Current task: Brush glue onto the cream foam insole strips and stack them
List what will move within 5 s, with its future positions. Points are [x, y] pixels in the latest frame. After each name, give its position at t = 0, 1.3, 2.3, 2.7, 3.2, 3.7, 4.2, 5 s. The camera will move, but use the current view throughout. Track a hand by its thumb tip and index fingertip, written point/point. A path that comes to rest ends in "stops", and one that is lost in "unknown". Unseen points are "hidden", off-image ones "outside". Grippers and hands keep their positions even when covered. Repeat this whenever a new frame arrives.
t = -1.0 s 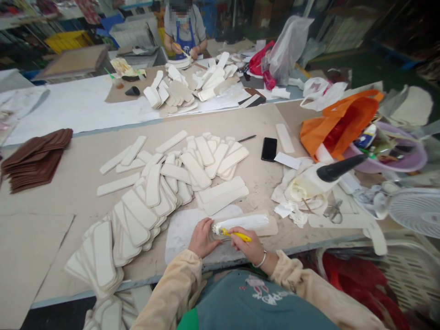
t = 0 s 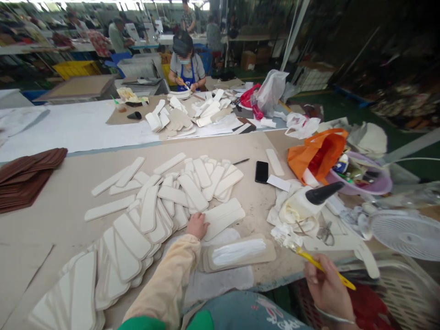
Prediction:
yellow glue brush: [318, 263] [299, 257] [277, 251] [276, 249] [275, 247] [273, 241] [277, 242] [298, 250]
cream foam strip: [224, 219] [252, 261] [239, 252] [239, 250] [238, 250] [238, 250] [240, 249] [245, 245]
beige backing strip: [239, 253] [239, 253] [239, 253] [239, 253] [239, 253] [245, 256] [248, 255] [252, 263]
left hand: [207, 224]/[206, 217] [225, 263]/[221, 265] [214, 257]/[208, 250] [214, 256]/[209, 252] [216, 255]/[210, 253] [216, 254]/[211, 253] [217, 252]/[211, 253] [219, 240]/[213, 230]
right hand: [321, 261]/[316, 264] [288, 260]/[294, 257] [271, 251]/[273, 253] [269, 249]/[272, 250] [268, 246]/[270, 247] [267, 244]/[270, 242] [269, 244]/[273, 242] [284, 254]/[292, 247]

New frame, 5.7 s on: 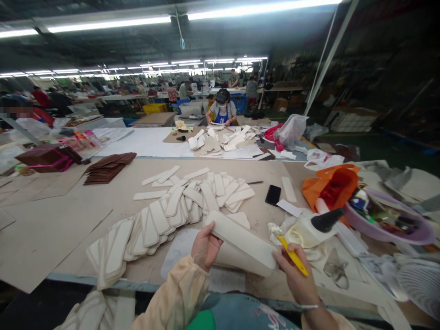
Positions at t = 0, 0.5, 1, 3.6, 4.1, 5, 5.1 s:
yellow glue brush: [290, 253] [286, 256] [282, 264] [235, 231] [243, 260] [252, 260] [261, 264]
cream foam strip: [243, 240] [235, 246] [233, 252] [127, 209] stops
beige backing strip: [241, 247] [234, 255] [232, 262] [127, 211] stops
left hand: [215, 223]/[216, 216] [229, 249]/[225, 236] [224, 257]/[220, 242] [157, 214]/[156, 211] [214, 264]/[219, 237] [215, 260]/[218, 243] [215, 260]/[218, 243]
right hand: [277, 256]/[287, 252] [274, 263]/[284, 258] [269, 270]/[279, 263] [232, 230]/[234, 233] [240, 259]/[239, 261] [249, 260]/[246, 260] [258, 263]/[256, 263]

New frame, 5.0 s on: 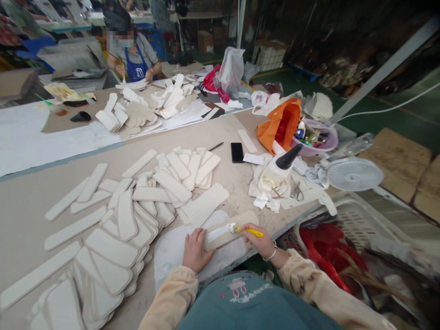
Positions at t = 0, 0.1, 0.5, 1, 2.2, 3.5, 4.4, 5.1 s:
yellow glue brush: [247, 230] [256, 227] [257, 232] [232, 244] [266, 220] [301, 228] [294, 230] [285, 224]
cream foam strip: [208, 204] [208, 204] [208, 204] [208, 204] [208, 204] [209, 204] [208, 207] [248, 244]
left hand: [212, 249]/[207, 231] [212, 249]/[207, 231] [211, 253]/[206, 232] [210, 253]/[206, 233] [209, 249]/[205, 232] [196, 217]/[195, 210] [193, 205]/[193, 205] [234, 255]/[230, 256]
right hand: [245, 232]/[242, 232] [254, 229]/[251, 229] [253, 234]/[249, 233] [230, 247]/[227, 248] [264, 222]/[260, 222] [295, 229]/[292, 223] [287, 229]/[284, 224] [275, 228]/[281, 226]

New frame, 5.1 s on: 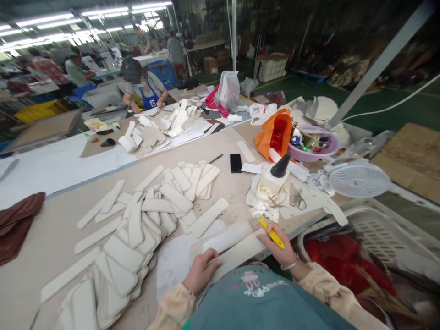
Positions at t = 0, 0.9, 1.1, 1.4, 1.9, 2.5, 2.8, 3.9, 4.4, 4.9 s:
yellow glue brush: [272, 233] [251, 224] [250, 222] [249, 220] [252, 219] [248, 215] [248, 200] [292, 188] [304, 179] [302, 178]
cream foam strip: [239, 253] [224, 240] [223, 240] [223, 239] [222, 239] [227, 236] [226, 228] [253, 232] [263, 226] [264, 227]
beige backing strip: [224, 238] [224, 238] [224, 238] [224, 238] [222, 241] [226, 237] [229, 228] [267, 243] [276, 234] [275, 233]
left hand: [221, 263]/[218, 264] [203, 253]/[198, 249] [203, 253]/[198, 250] [203, 252]/[197, 251] [203, 250]/[196, 242] [215, 241]/[213, 225] [225, 228]/[224, 229] [255, 231]/[252, 233] [258, 261]/[267, 253] [265, 264]/[269, 254]
right hand: [262, 237]/[269, 235] [245, 225]/[248, 225] [244, 225]/[247, 224] [244, 223]/[245, 221] [246, 225]/[248, 220] [241, 225]/[246, 219] [240, 213]/[248, 205] [274, 200]/[286, 195] [287, 186]/[300, 182] [287, 186]/[297, 181]

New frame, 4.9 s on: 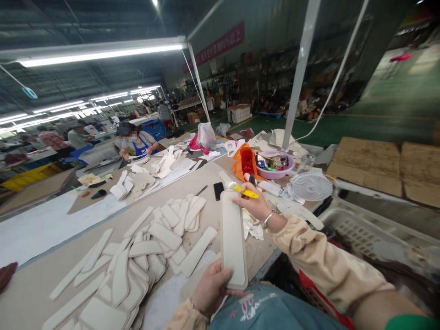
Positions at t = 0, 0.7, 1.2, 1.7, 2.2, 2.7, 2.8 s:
yellow glue brush: [244, 191] [245, 190] [235, 195] [226, 198] [192, 184] [214, 210] [223, 217]
cream foam strip: [233, 238] [233, 233] [228, 242] [217, 237] [187, 217] [179, 214] [179, 214]
beige backing strip: [236, 238] [236, 232] [231, 241] [219, 236] [188, 216] [181, 214] [181, 214]
left hand: [233, 269]/[240, 263] [237, 271]/[240, 257] [226, 255]/[235, 256] [210, 247]/[218, 246] [182, 220]/[187, 220] [174, 230]/[171, 230] [176, 240]/[173, 238]
right hand: [234, 199]/[243, 193] [236, 197]/[244, 192] [228, 202]/[235, 198] [220, 201]/[225, 201] [189, 188]/[192, 187] [211, 214]/[214, 212] [220, 222]/[222, 220]

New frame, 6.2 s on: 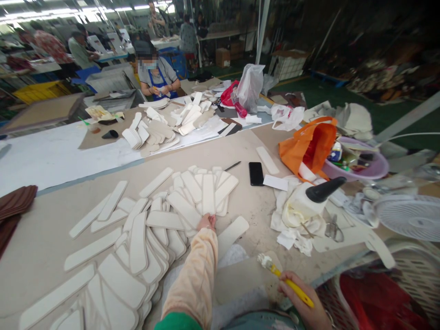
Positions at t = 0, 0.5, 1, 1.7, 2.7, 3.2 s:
yellow glue brush: [289, 283] [288, 288] [291, 291] [273, 294] [294, 282] [264, 307]
left hand: [206, 212]/[208, 211] [211, 214]/[212, 216] [207, 211]/[208, 211] [224, 290]/[215, 264] [228, 300]/[223, 275] [224, 308]/[219, 277]
right hand: [284, 287]/[281, 284] [285, 293]/[280, 288] [288, 297]/[282, 292] [272, 300]/[264, 295] [290, 283]/[284, 277] [263, 316]/[255, 313]

